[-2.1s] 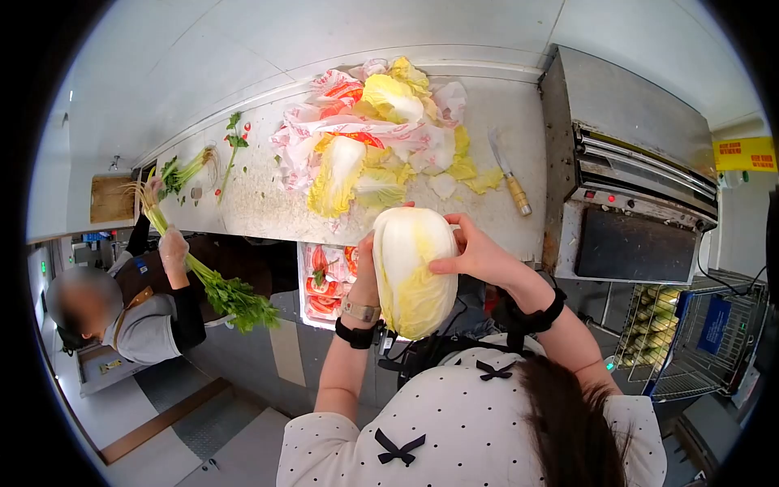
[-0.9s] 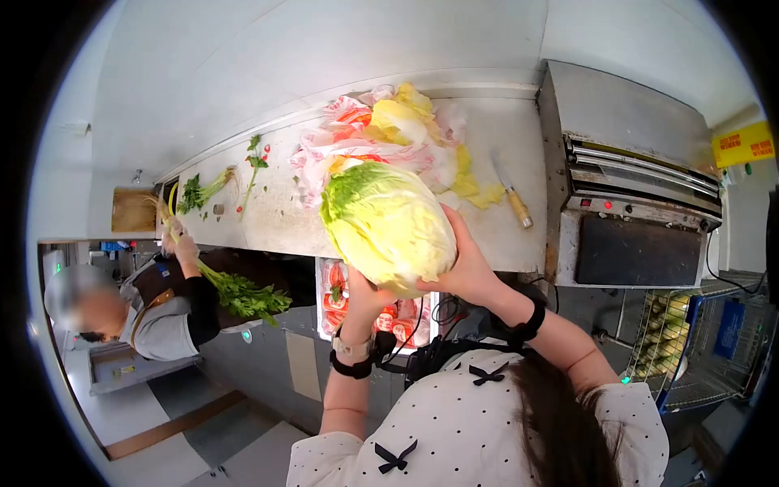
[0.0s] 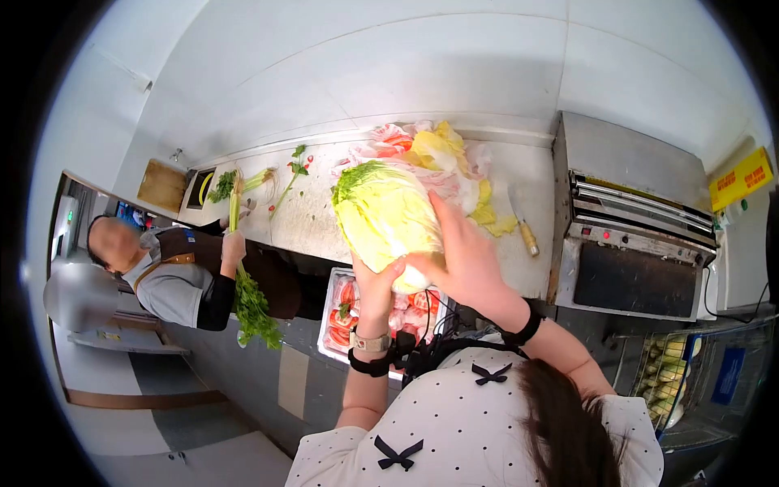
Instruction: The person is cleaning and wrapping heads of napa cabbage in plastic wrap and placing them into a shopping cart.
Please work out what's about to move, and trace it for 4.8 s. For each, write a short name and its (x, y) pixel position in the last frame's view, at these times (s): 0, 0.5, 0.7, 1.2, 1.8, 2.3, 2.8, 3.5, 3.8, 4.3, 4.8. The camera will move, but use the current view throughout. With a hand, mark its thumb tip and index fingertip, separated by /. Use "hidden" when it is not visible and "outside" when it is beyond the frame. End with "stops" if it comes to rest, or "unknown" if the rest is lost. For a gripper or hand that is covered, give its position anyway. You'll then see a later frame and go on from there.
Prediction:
head of napa cabbage: (387, 223) (385, 230) (398, 233) (389, 242) (374, 248) (380, 249) (393, 253) (434, 243) stops
left hand: (402, 260)/(369, 221) (403, 254)/(368, 224) (408, 256)/(378, 226) (380, 261)/(371, 239) (363, 271)/(363, 249) (385, 284)/(364, 248) (402, 293)/(375, 244) (442, 271)/(422, 237) (434, 248)/(411, 216) (440, 251)/(409, 219) (438, 257)/(406, 221)
right hand: (414, 257)/(439, 193) (431, 242)/(428, 198) (431, 247)/(439, 199) (452, 226)/(452, 199) (407, 221)/(419, 166) (421, 264)/(415, 208) (441, 273)/(427, 216) (458, 251)/(450, 218) (445, 254)/(448, 213) (452, 249)/(449, 232) (462, 246)/(456, 221)

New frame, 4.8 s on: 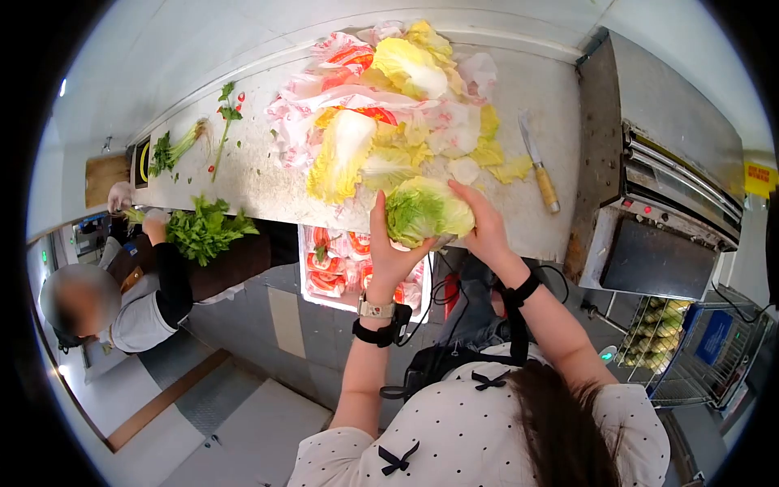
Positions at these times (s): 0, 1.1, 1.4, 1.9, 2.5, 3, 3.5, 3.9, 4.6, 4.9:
head of napa cabbage: (422, 212) (378, 212) (373, 222) (339, 233) (336, 273) (365, 258) (352, 284) (352, 296) (376, 286) (390, 256)
green-tipped cabbage leaf: (448, 212) (390, 237) (453, 234) (455, 146) (387, 47) stops
left hand: (433, 238)/(380, 191) (399, 238)/(367, 225) (356, 223)/(336, 222) (286, 243)/(308, 206) (301, 289)/(316, 246) (324, 298)/(322, 230) (279, 294)/(305, 226) (323, 289)/(365, 240) (306, 289)/(343, 227) (329, 255)/(366, 219)
right hand: (466, 217)/(457, 184) (436, 240)/(435, 207) (432, 230)/(440, 211) (454, 184)/(451, 165) (392, 316)/(372, 245) (412, 323)/(437, 238) (424, 370)/(460, 269) (426, 385)/(442, 358) (431, 332)/(435, 272) (435, 273)/(442, 217)

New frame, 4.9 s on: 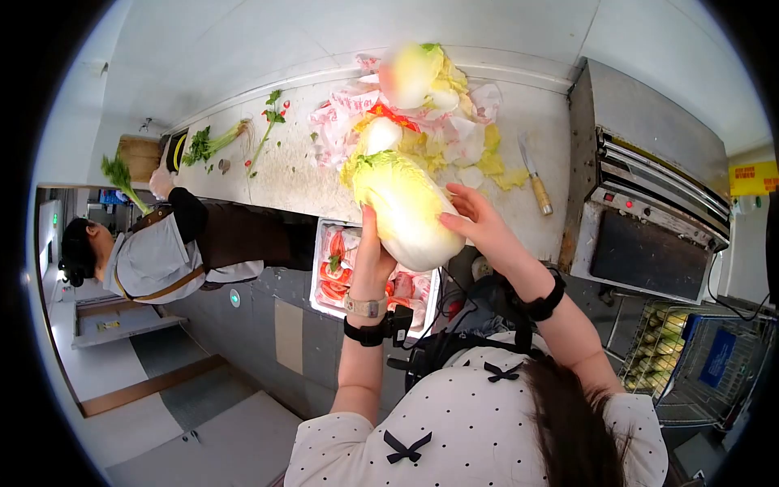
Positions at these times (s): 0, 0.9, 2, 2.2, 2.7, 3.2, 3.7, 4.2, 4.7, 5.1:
head of napa cabbage: (407, 211) (408, 206) (401, 212) (395, 209) (365, 193) (329, 208) (316, 216) (327, 219) (385, 176) (382, 174)
pale yellow cabbage leaf: hidden hidden (439, 201) (449, 192) (422, 331) (456, 192) (417, 116) (411, 190) stops
left hand: (359, 201)/(390, 188) (373, 213)/(395, 192) (347, 216)/(381, 186) (350, 211)/(382, 181) (346, 196)/(384, 173) (321, 211)/(364, 177) (327, 210)/(354, 176) (312, 215)/(355, 180) (337, 199)/(361, 173) (362, 196)/(366, 171)
right hand: (441, 215)/(449, 186) (454, 217)/(444, 184) (445, 216)/(432, 202) (451, 222)/(436, 201) (431, 322)/(419, 320) (455, 215)/(464, 198) (430, 111)/(435, 95) (469, 183)/(455, 163) (398, 240)/(430, 163) (409, 241)/(432, 166)

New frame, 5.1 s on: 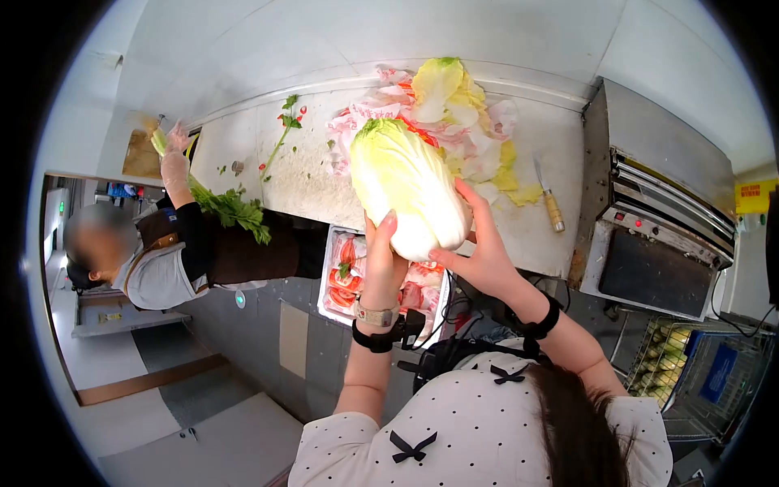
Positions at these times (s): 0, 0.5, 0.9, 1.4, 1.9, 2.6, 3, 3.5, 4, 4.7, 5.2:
head of napa cabbage: (408, 190) (431, 186) (464, 184) (603, 289) (735, 294) (732, 168) (706, 152) (695, 157) (704, 162) stops
left hand: (387, 211)/(390, 185) (368, 243)/(376, 193) (358, 228)/(361, 188) (505, 352)/(520, 356) (648, 436)/(697, 453) (727, 176)/(716, 118) (696, 170)/(679, 118) (673, 169)/(668, 121) (666, 163)/(665, 126) (658, 181)/(647, 184) (651, 179)/(644, 179)
right hand: (432, 256)/(456, 184) (458, 233)/(468, 175) (519, 195)/(466, 189) (630, 322)/(601, 287) (734, 336)/(730, 303) (744, 202)/(734, 156) (725, 176)/(713, 130) (713, 190)/(710, 143) (716, 194)/(712, 144) (740, 225)/(742, 224) (715, 223)/(717, 226)

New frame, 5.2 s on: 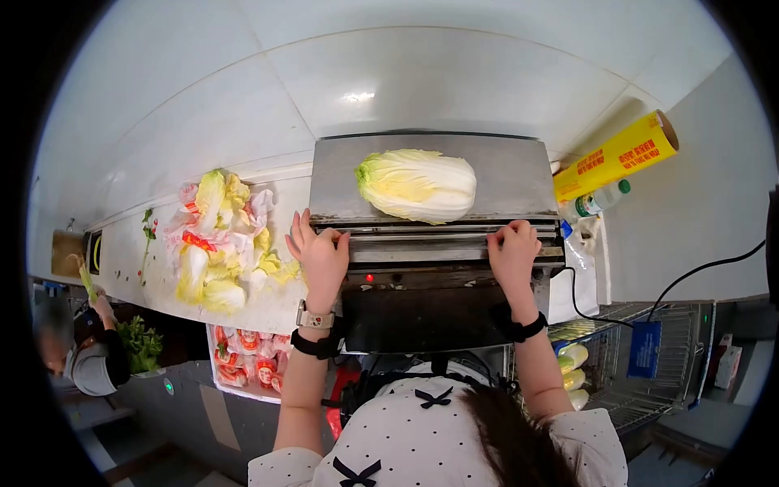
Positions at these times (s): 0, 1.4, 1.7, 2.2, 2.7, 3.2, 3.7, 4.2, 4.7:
head of napa cabbage: (416, 185) (416, 185) (416, 185) (416, 185) (417, 183) (418, 188) (429, 293) (424, 345) (367, 409)
sheet of clear plastic wrap: (420, 246) (420, 304) (426, 332) (414, 111) (417, 179) (419, 194) (428, 289) (424, 343) (371, 408)
left hand: (347, 236)/(339, 239) (328, 340)/(311, 346) (309, 402)/(292, 401) (275, 74)/(320, 88) (380, 149)/(382, 162) (396, 200)/(389, 172) (396, 308)/(386, 260) (407, 342)/(386, 339) (343, 416)/(339, 384)
right hand: (491, 237)/(498, 240) (523, 329)/(530, 339) (545, 382)/(554, 383) (565, 83)/(519, 70) (453, 150)/(437, 156) (449, 197)/(450, 165) (459, 312)/(472, 258) (459, 334)/(466, 318) (434, 368)/(416, 393)

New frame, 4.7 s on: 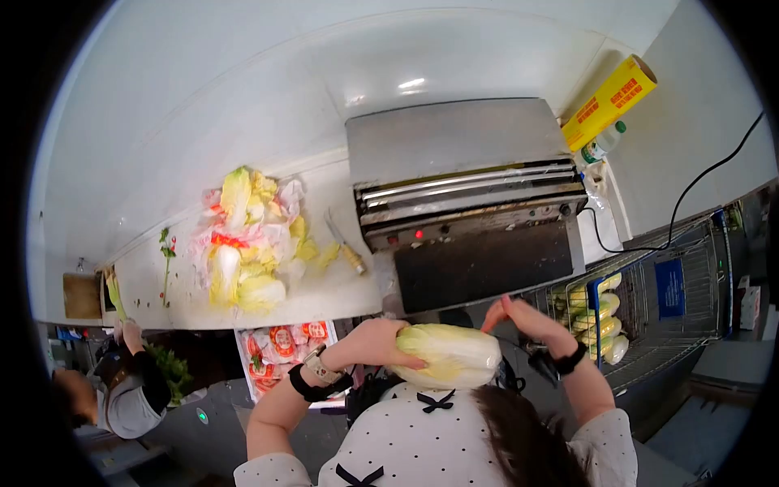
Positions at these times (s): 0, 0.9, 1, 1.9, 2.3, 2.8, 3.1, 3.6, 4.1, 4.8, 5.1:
head of napa cabbage: (446, 356) (401, 358) (400, 357) (412, 352) (417, 350) (413, 354) (411, 353) (409, 362) (401, 376) (393, 354) (373, 366)
sheet of clear plastic wrap: (448, 354) (365, 364) (360, 365) (377, 359) (375, 356) (373, 364) (369, 364) (365, 375) (374, 384) (377, 364) (366, 377)
left hand: (424, 365)/(410, 339) (296, 342)/(303, 338) (318, 349)/(322, 340) (343, 333)/(341, 326) (327, 332)/(327, 329) (329, 342)/(320, 347) (324, 353)/(321, 350) (329, 358)/(296, 353) (371, 333)/(355, 344) (362, 328)/(363, 322) (363, 356)/(379, 343)
right hand: (503, 296)/(488, 331) (377, 365)/(363, 345) (376, 362)/(364, 343) unknown

